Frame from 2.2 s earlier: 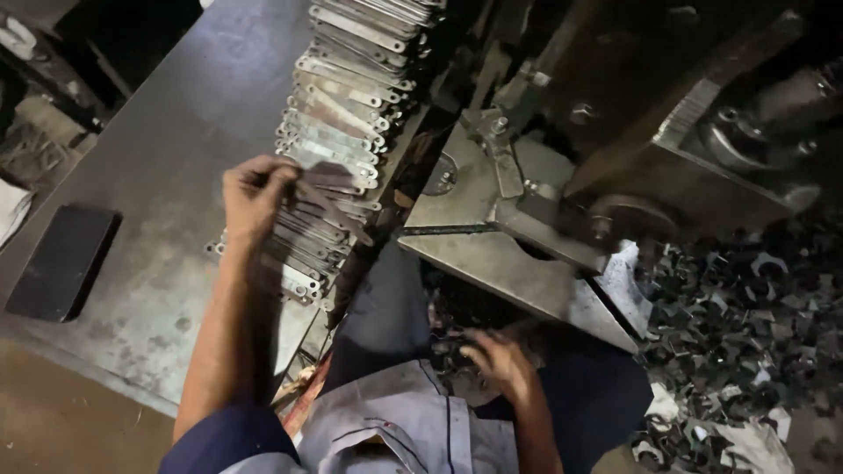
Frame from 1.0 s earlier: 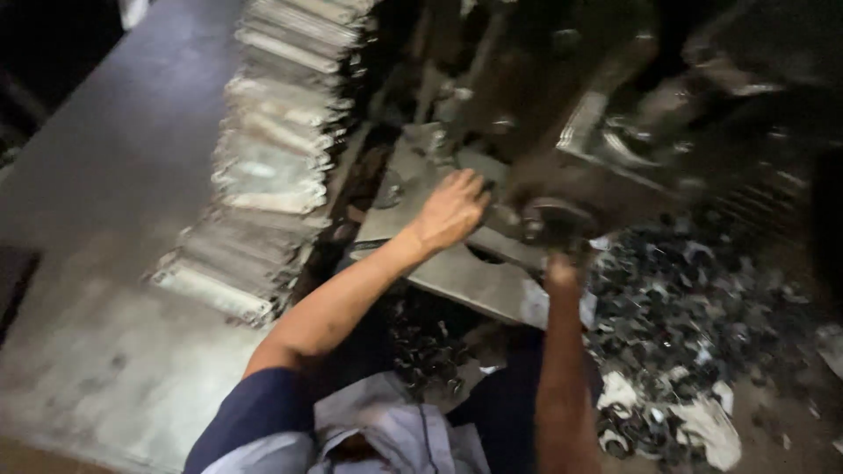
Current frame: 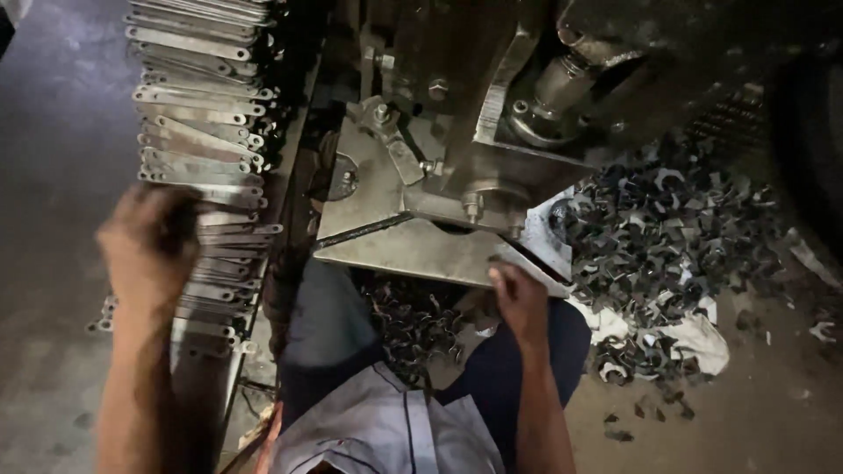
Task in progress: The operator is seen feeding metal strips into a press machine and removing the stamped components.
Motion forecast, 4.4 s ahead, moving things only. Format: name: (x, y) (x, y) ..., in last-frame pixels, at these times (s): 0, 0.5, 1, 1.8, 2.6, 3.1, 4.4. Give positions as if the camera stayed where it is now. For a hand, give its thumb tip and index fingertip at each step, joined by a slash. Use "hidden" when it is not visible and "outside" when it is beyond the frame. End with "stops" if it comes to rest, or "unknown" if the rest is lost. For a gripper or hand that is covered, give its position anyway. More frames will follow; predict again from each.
metal strip with end holes: (211, 208) (447, 201) hidden hidden (463, 186) (420, 240) (420, 240)
metal strip with end holes: hidden hidden hidden hidden (357, 214) (470, 190) hidden
left hand: (198, 214)/(201, 196) (421, 176)/(423, 170) (416, 190)/(418, 178) (136, 242)/(137, 222) (337, 199)/(347, 177) (423, 183)/(426, 164) (142, 200)/(137, 184)
right hand: (497, 268)/(501, 261) (488, 226)/(479, 211) (543, 201)/(544, 191) (504, 251)/(509, 247) (444, 211)/(464, 187) (516, 202)/(533, 189) (504, 256)/(509, 251)

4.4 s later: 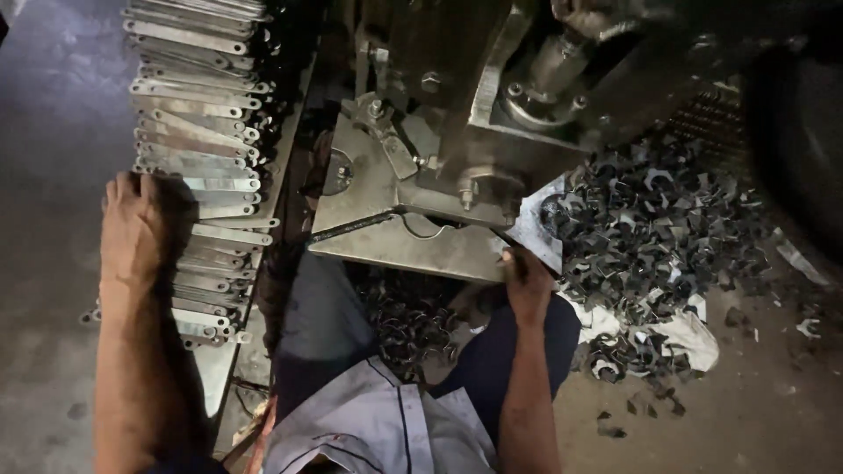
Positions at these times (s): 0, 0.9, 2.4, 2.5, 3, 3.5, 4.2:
metal strip with end holes: (211, 211) (204, 207) hidden hidden hidden hidden (398, 256)
metal strip with end holes: hidden hidden hidden hidden hidden (239, 218) (459, 182)
left hand: (154, 190)/(149, 175) (165, 205)/(168, 197) (416, 187)/(418, 171) (400, 194)/(411, 168) (170, 228)/(181, 226) (241, 220)/(244, 200) (419, 175)/(429, 161)
right hand: (506, 253)/(511, 249) (506, 254)/(509, 250) (508, 207)/(528, 195) (515, 216)/(533, 195) (518, 264)/(522, 259) (501, 264)/(504, 257) (508, 205)/(520, 201)

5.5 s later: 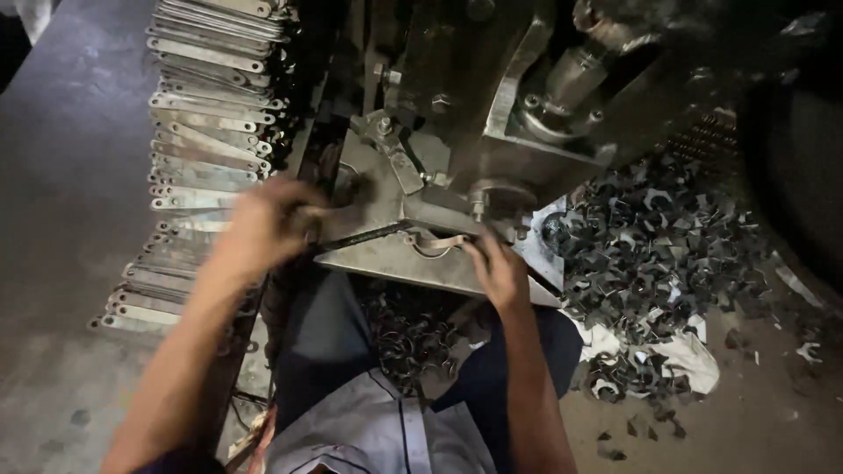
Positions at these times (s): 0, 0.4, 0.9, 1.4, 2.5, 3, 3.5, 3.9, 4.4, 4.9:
metal strip with end holes: (323, 213) (456, 194) hidden hidden hidden hidden (404, 261) stops
metal strip with end holes: hidden hidden hidden hidden (195, 241) (437, 211) (469, 190) hidden hidden hidden
left hand: (306, 215)/(316, 201) (422, 185)/(427, 179) (385, 220)/(399, 194) (158, 240)/(162, 216) (153, 249)/(157, 228) (412, 189)/(412, 183) (427, 191)/(427, 177) (342, 212)/(351, 187) (138, 231)/(146, 227) (242, 220)/(251, 194)
right hand: (468, 250)/(478, 231) (504, 230)/(493, 227) (539, 233)/(546, 227) (501, 265)/(505, 259) (478, 260)/(483, 248) (469, 231)/(460, 220) (522, 210)/(541, 195) (535, 229)/(542, 215) (517, 262)/(519, 257) (473, 266)/(474, 257)

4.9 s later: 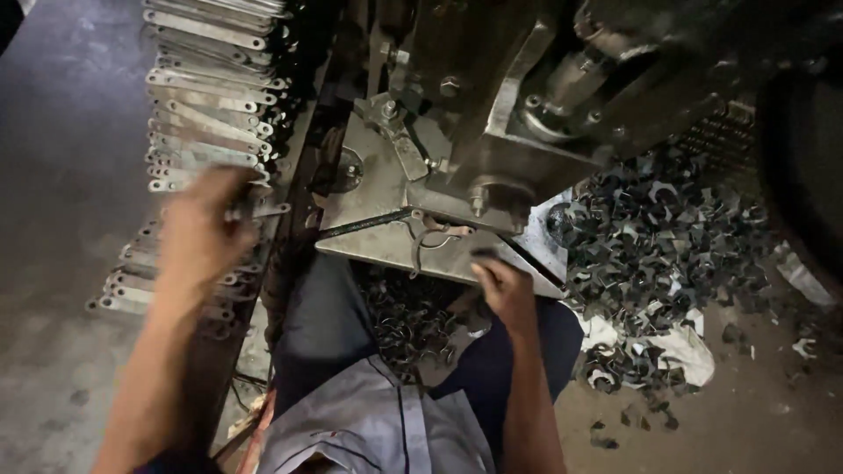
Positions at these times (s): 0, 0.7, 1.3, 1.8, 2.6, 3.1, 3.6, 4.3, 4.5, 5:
metal strip with end holes: (250, 212) (465, 193) hidden hidden (428, 259) stops
metal strip with end holes: hidden hidden hidden (219, 211) (471, 196) hidden hidden (440, 245) stops
bluish metal strip with end holes: hidden (196, 213) (196, 213) (196, 213) (196, 213) (196, 213) (208, 210) (446, 206) (468, 185) hidden
left hand: (250, 207)/(260, 181) (435, 192)/(441, 175) (199, 216)/(193, 180) (164, 215)/(156, 185) (440, 189)/(446, 176) (372, 210)/(384, 180) (152, 215)/(156, 208) (423, 183)/(423, 178) (441, 170)/(446, 163) (395, 206)/(409, 182)
right hand: (478, 264)/(479, 254) (529, 209)/(537, 200) (533, 258)/(536, 254) (498, 265)/(500, 258) (517, 218)/(530, 206) (545, 236)/(555, 225) (506, 260)/(514, 256) (478, 222)/(483, 202) (514, 220)/(508, 218) (534, 232)/(547, 223)

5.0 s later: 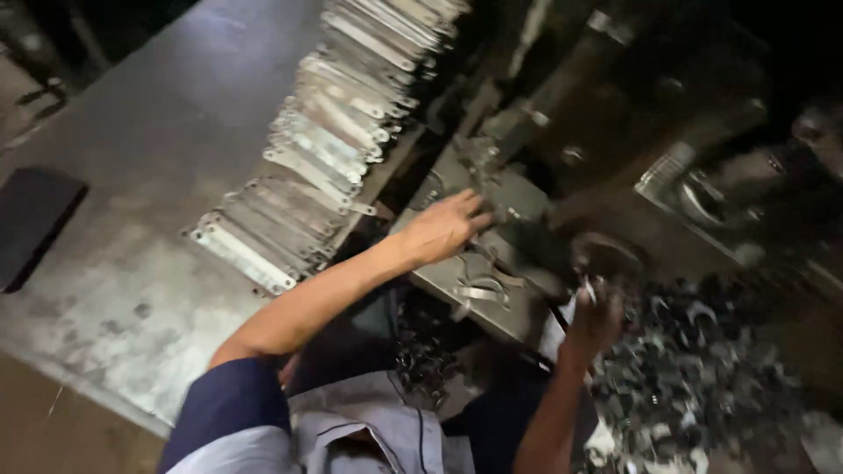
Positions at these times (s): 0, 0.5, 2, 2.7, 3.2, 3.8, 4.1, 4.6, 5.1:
metal strip with end holes: hidden (294, 194) hidden hidden (537, 239) hidden hidden hidden hidden
metal strip with end holes: hidden hidden (291, 175) (306, 183) (472, 252) (534, 251) hidden hidden hidden
left hand: (461, 232)/(481, 214) (267, 190)/(269, 165) (437, 241)/(456, 224) (258, 169)/(260, 153) (468, 225)/(472, 214) (508, 234)/(510, 222) (465, 231)/(478, 212) (255, 178)/(260, 155) (274, 165)/(279, 153)
right hand: (578, 297)/(593, 292) (548, 324)/(556, 319) (599, 311)/(601, 305) (556, 328)/(558, 322) (525, 262)/(542, 250) (576, 278)/(601, 277) (601, 309)/(608, 307) (552, 320)/(556, 320) (543, 318)/(547, 312)

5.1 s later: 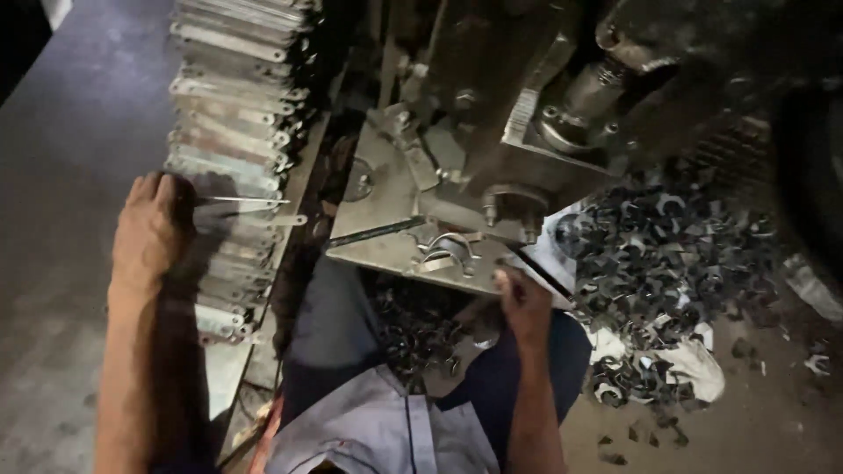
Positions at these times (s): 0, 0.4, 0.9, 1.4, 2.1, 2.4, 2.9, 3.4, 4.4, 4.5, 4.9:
metal strip with end holes: (234, 200) (444, 213) (475, 195) (480, 197) (486, 198) (489, 199) (454, 228) stops
metal strip with end holes: hidden hidden hidden hidden (211, 199) (320, 191) (481, 197) hidden hidden hidden hidden
metal strip with end holes: hidden hidden hidden hidden (222, 206) (222, 206) (222, 206) (222, 206) (267, 199) (363, 206) (480, 201)
left hand: (182, 200)/(183, 187) (404, 186)/(409, 177) (440, 190)/(441, 178) (193, 233)/(197, 206) (180, 207)/(170, 198) (310, 199)/(321, 174) (450, 182)/(457, 173) (398, 195)/(405, 176) (279, 216)/(284, 186) (357, 209)/(358, 194) (440, 183)/(448, 177)
right hand: (505, 272)/(508, 265) (480, 226)/(481, 205) (527, 206)/(536, 208) (540, 264)/(538, 260) (514, 270)/(521, 265) (482, 231)/(495, 207) (531, 225)/(536, 213) (549, 243)/(553, 233) (488, 255)/(494, 244) (478, 227)/(492, 211) (513, 228)/(517, 221)

